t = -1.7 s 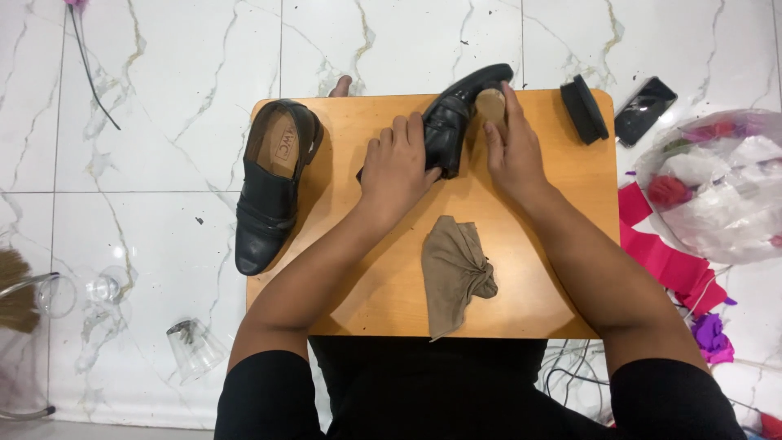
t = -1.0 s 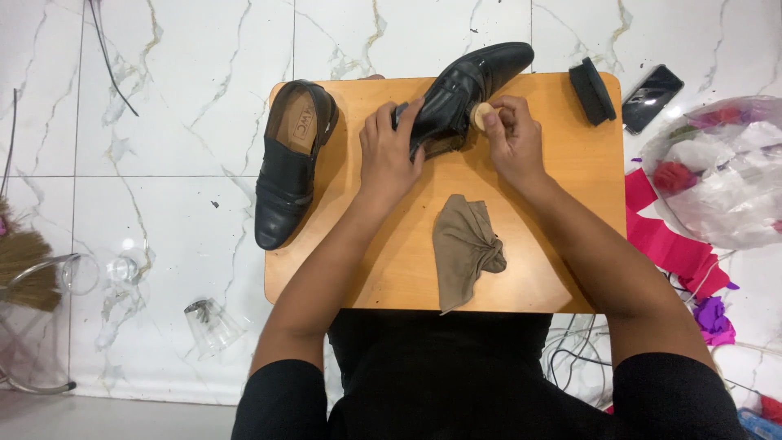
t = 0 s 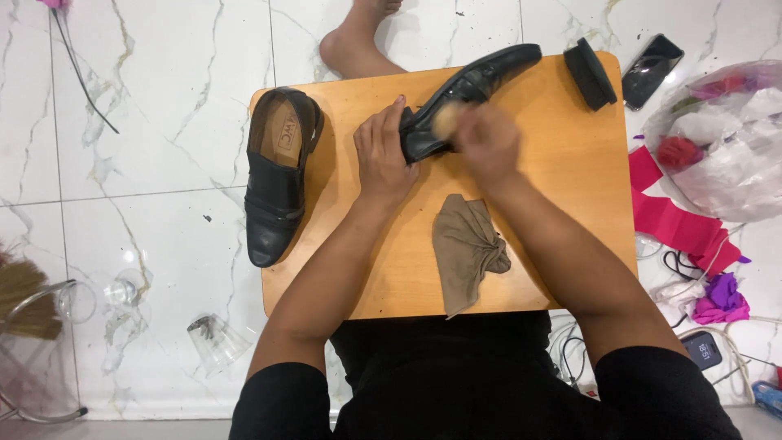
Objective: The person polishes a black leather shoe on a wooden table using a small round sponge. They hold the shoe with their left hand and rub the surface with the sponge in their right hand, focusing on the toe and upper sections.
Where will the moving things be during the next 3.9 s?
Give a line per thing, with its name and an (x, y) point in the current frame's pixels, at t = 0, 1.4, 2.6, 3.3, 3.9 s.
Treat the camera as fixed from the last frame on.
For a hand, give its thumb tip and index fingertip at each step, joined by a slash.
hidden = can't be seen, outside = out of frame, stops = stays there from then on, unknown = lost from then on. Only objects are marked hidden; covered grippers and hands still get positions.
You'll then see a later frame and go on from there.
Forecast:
small round wooden-backed polishing brush: (448, 120) (486, 70) (428, 133) (411, 139) (424, 125)
left hand: (412, 134)/(405, 95) (427, 153)/(403, 104) (429, 155)/(399, 106) (426, 172)/(394, 117) (432, 168)/(401, 125)
right hand: (461, 118)/(464, 127) (480, 80)/(503, 65) (430, 148)/(441, 119) (423, 152)/(431, 145) (423, 139)/(435, 115)

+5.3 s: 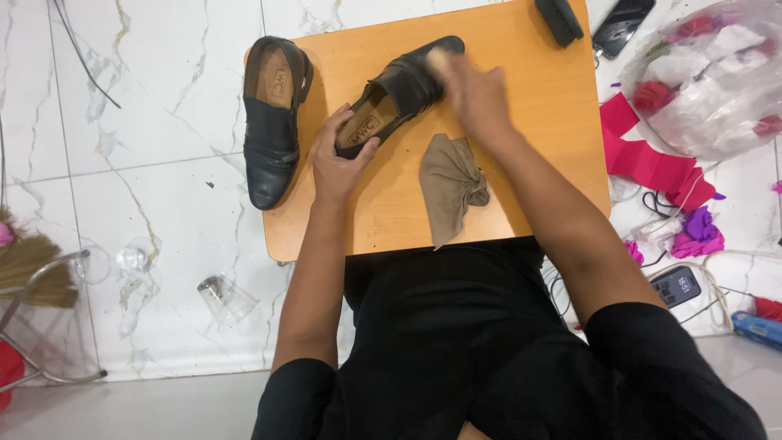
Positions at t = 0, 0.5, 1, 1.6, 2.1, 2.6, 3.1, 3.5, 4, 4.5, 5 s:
small round wooden-backed polishing brush: (441, 64) (422, 72) (425, 84) (441, 66) (456, 52) (425, 90) (383, 157) (394, 139) (431, 70) (397, 140) (436, 80)
left hand: (378, 141)/(352, 114) (378, 136)/(350, 110) (375, 145)/(348, 117) (360, 121)/(342, 114) (323, 108)/(319, 96) (392, 163)/(358, 122) (408, 160)/(361, 121) (403, 158)/(365, 122) stops
right hand: (447, 75)/(449, 59) (427, 79)/(422, 92) (432, 85)/(418, 81) (447, 84)/(441, 58) (462, 66)/(464, 39) (433, 108)/(427, 76) (403, 165)/(405, 170) (414, 146)/(404, 150) (437, 92)/(433, 60) (409, 155)/(396, 130) (445, 97)/(427, 81)

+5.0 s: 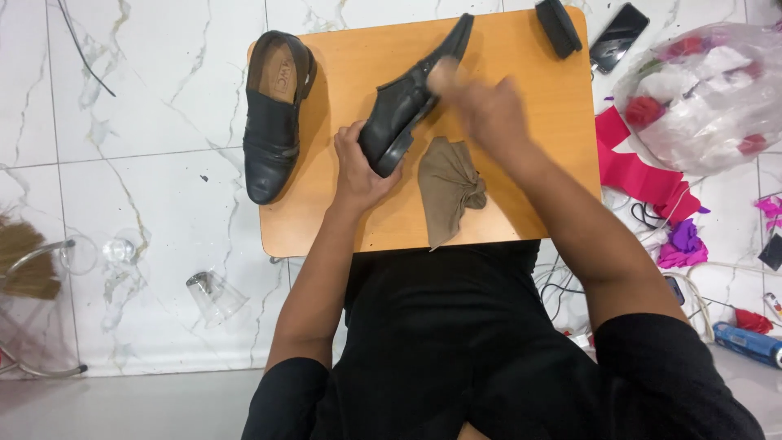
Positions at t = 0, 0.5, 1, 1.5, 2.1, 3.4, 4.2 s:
black leather shoe: (411, 98) (411, 95) (415, 88) (416, 88) (416, 83) (439, 110) (433, 113)
small round wooden-backed polishing brush: (442, 77) (447, 56) (398, 140) (412, 106) (399, 125) (500, 87) (508, 82)
left hand: (400, 157)/(369, 119) (400, 157)/(369, 121) (404, 158)/(368, 117) (399, 155)/(367, 115) (405, 153)/(368, 114) (393, 154)/(400, 142) (369, 140)/(353, 113)
right hand: (451, 95)/(433, 77) (451, 85)/(447, 78) (412, 158)/(392, 139) (424, 124)/(404, 104) (416, 145)/(396, 124) (503, 108)/(497, 82) (511, 96)/(515, 73)

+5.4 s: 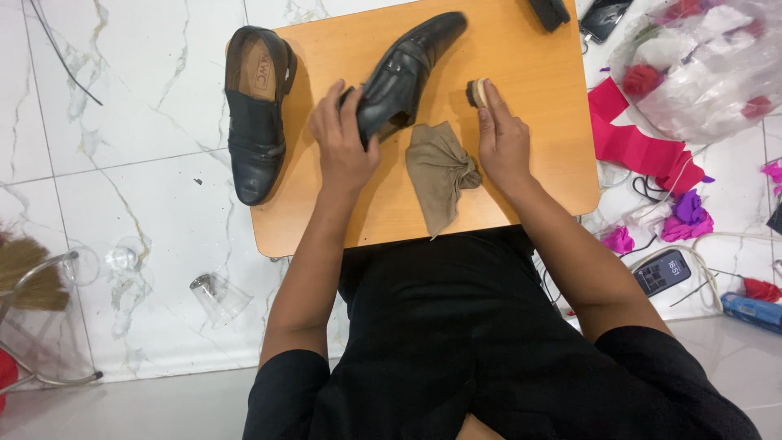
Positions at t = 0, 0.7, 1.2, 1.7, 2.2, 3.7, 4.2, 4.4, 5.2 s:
black leather shoe: (402, 76) (407, 88) (413, 74) (396, 71) (392, 51) (391, 62) (392, 51) (391, 50) (393, 58)
small round wooden-backed polishing brush: (479, 94) (446, 35) (366, 117) (407, 33) (411, 7) (430, 2) (391, 33) (388, 47) outside
left hand: (371, 133)/(359, 90) (379, 144)/(351, 100) (376, 146)/(349, 95) (366, 136)/(341, 80) (365, 119)/(334, 58) (368, 132)/(332, 84) (367, 121)/(338, 61) (364, 123)/(335, 63) (368, 128)/(333, 80)
right hand: (483, 111)/(488, 83) (447, 53)/(451, 27) (372, 135)/(365, 121) (408, 53)/(410, 44) (417, 38)/(415, 33) (441, 21)/outside (396, 55)/(405, 74) (396, 64)/(407, 72) (424, 18)/outside

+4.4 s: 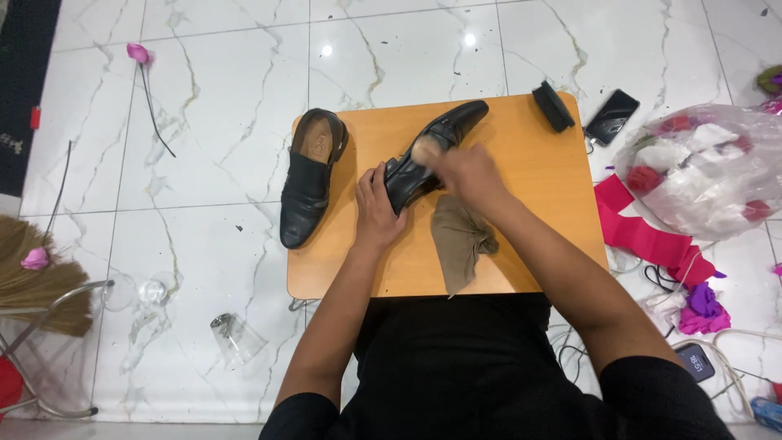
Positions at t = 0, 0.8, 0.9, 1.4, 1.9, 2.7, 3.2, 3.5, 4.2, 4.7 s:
small round wooden-backed polishing brush: (425, 152) (452, 125) (415, 168) (439, 133) (400, 189) (435, 148) (423, 162) (431, 150) (396, 185) (426, 142)
right hand: (430, 162)/(437, 170) (452, 138)/(451, 120) (425, 178)/(421, 179) (445, 144)/(440, 129) (403, 202)/(406, 202) (431, 163)/(429, 157) (427, 180)/(426, 179) (436, 164)/(432, 164) (406, 202)/(398, 195) (437, 158)/(423, 149)

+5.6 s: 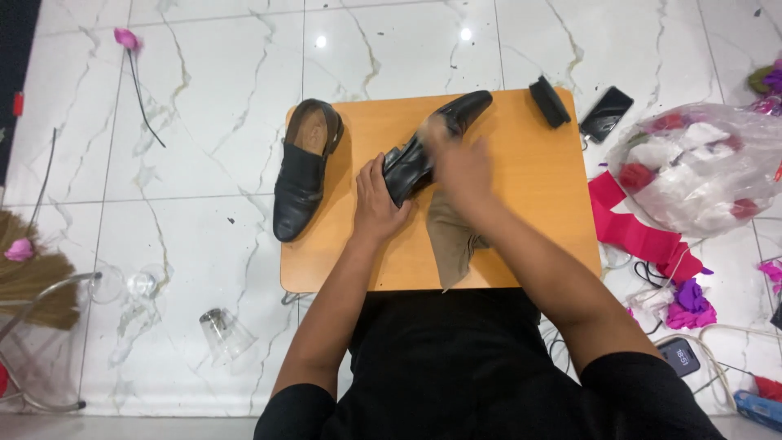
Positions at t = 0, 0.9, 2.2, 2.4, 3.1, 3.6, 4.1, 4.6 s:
black leather shoe: (426, 147) (427, 136) (426, 157) (426, 158) (429, 168) stops
small round wooden-backed polishing brush: (433, 131) (413, 160) (472, 126) (436, 150) (469, 149) (443, 159) (472, 142) (446, 161)
left hand: (403, 201)/(383, 151) (399, 187)/(375, 152) (409, 194)/(386, 164) (409, 194)/(385, 164) (409, 204)/(387, 175) stops
right hand: (432, 146)/(431, 135) (418, 174)/(412, 170) (475, 146)/(468, 129) (445, 170)/(437, 147) (479, 171)/(473, 169) (457, 172)/(443, 158) (478, 154)/(477, 166) (444, 161)/(444, 159)

